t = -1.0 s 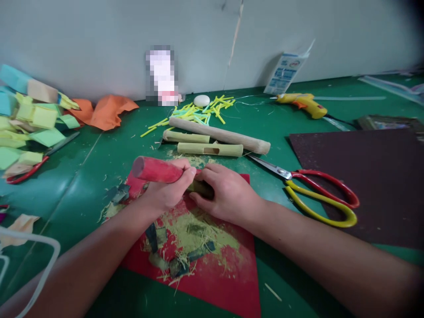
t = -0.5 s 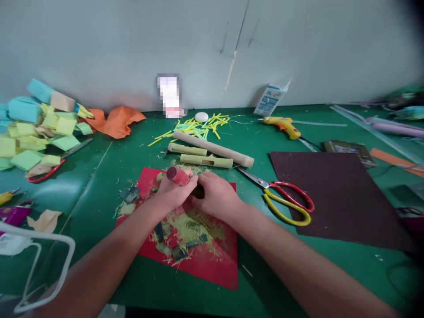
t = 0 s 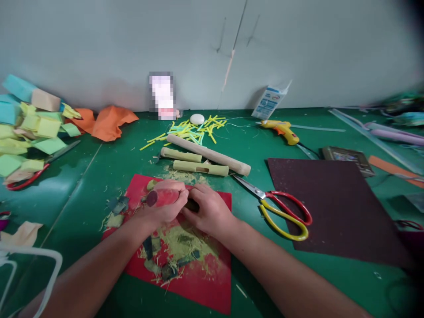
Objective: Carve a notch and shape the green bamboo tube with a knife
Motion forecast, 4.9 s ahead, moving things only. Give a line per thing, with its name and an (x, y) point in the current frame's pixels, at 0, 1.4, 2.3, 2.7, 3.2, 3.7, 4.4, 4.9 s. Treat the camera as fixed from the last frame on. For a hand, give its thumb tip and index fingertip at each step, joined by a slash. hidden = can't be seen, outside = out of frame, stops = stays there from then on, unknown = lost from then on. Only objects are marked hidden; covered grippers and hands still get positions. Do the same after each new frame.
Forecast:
red-handled carving knife: (166, 197) hidden (156, 198) (171, 214) (168, 200) (160, 193) (161, 186) (174, 209)

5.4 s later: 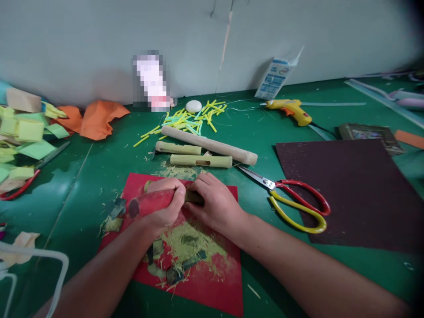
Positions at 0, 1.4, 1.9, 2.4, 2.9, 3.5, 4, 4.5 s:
red-handled carving knife: (155, 201) (161, 194) (164, 199) (152, 194) (155, 200) (150, 200) (141, 201) (148, 200)
dark green bamboo tube: (189, 196) (191, 196) (193, 197) (188, 195) (187, 196) (185, 196) (180, 196) (184, 197)
left hand: (182, 186)/(181, 198) (187, 182)/(182, 194) (189, 181)/(182, 195) (181, 182)/(177, 196) (182, 187)/(184, 194) (176, 186)/(176, 190) (167, 182)/(170, 188) (176, 183)/(176, 189)

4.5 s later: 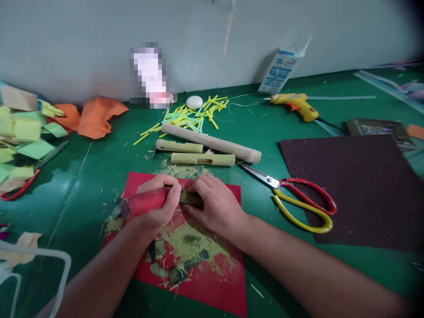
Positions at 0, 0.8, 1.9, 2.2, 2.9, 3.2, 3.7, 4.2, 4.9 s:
red-handled carving knife: (148, 201) (164, 198) (160, 192) (150, 189) (147, 182) (154, 189) (149, 186) (154, 180) (151, 176)
dark green bamboo tube: (185, 197) (194, 195) (192, 194) (188, 192) (186, 191) (189, 194) (187, 190) stops
left hand: (177, 183)/(177, 189) (187, 183)/(184, 195) (184, 183)/(180, 195) (178, 179)/(177, 194) (179, 182)/(175, 196) (182, 179)/(178, 192) (179, 179)/(176, 193) (182, 182)/(177, 195) (180, 183)/(175, 194)

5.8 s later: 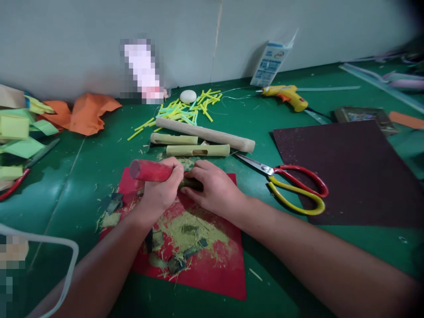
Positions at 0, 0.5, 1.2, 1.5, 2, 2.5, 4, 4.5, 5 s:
red-handled carving knife: (154, 171) (154, 176) (157, 174) (153, 173) (153, 174) (162, 179) (133, 187) (143, 173) (154, 168)
left hand: (178, 170)/(176, 179) (180, 174)/(175, 186) (182, 174)/(175, 186) (179, 173)/(177, 183) (179, 171)/(177, 182) (183, 173)/(179, 184) (167, 167)/(169, 182) (170, 161)/(178, 181) (181, 163)/(179, 179)
right hand: (185, 189)/(189, 186) (185, 189)/(189, 187) (185, 191)/(187, 188) (186, 190)/(189, 188) (185, 190)/(189, 187) (185, 190)/(191, 189) (194, 188)/(186, 179) (190, 190)/(186, 178) (183, 192)/(184, 183)

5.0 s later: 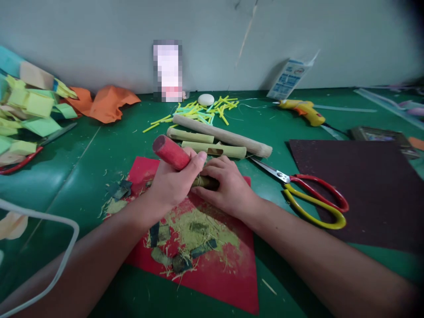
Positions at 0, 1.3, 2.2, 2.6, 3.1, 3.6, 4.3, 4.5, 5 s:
red-handled carving knife: (175, 155) (152, 173) (151, 206) (154, 197) (158, 184) (165, 178) (171, 177) (179, 176) (175, 167)
dark green bamboo tube: (201, 181) (201, 174) (215, 197) (212, 198) (198, 185) (199, 180) (203, 181) (208, 181) (204, 179)
left hand: (204, 154)/(197, 170) (183, 155)/(180, 154) (187, 188)/(190, 180) (185, 179)/(189, 177) (191, 168)/(192, 169) (195, 168)/(194, 175) (201, 170)/(200, 179) (207, 166)/(201, 178) (202, 164)/(195, 178)
right hand: (195, 188)/(196, 179) (209, 167)/(221, 143) (197, 177)/(189, 169) (201, 181)/(192, 180) (210, 197)/(216, 191) (204, 189)/(207, 182) (202, 188)/(208, 183) (203, 185)/(209, 184) (199, 185)/(207, 186)

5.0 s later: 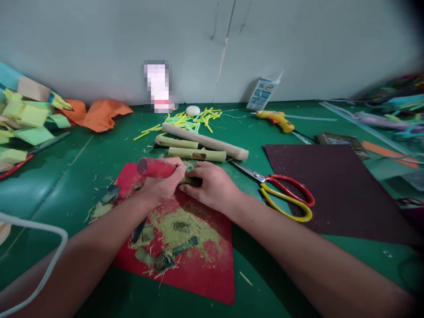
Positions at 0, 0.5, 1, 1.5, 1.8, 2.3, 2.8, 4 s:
red-handled carving knife: (160, 169) (155, 163) (158, 166) (158, 169) (175, 173) (217, 156) (216, 162) (205, 150)
left hand: (184, 166)/(178, 178) (181, 164)/(177, 176) (186, 165)/(180, 176) (187, 158)/(182, 166) (187, 167)/(185, 157) (175, 165)/(172, 154) (184, 184)/(180, 181) (186, 182)/(184, 176)
right hand: (184, 186)/(191, 187) (185, 187)/(190, 184) (187, 188)/(189, 180) (188, 185)/(187, 173) (178, 196)/(185, 161) (212, 150)/(208, 141) (193, 159)/(194, 152) (184, 163)/(190, 169)

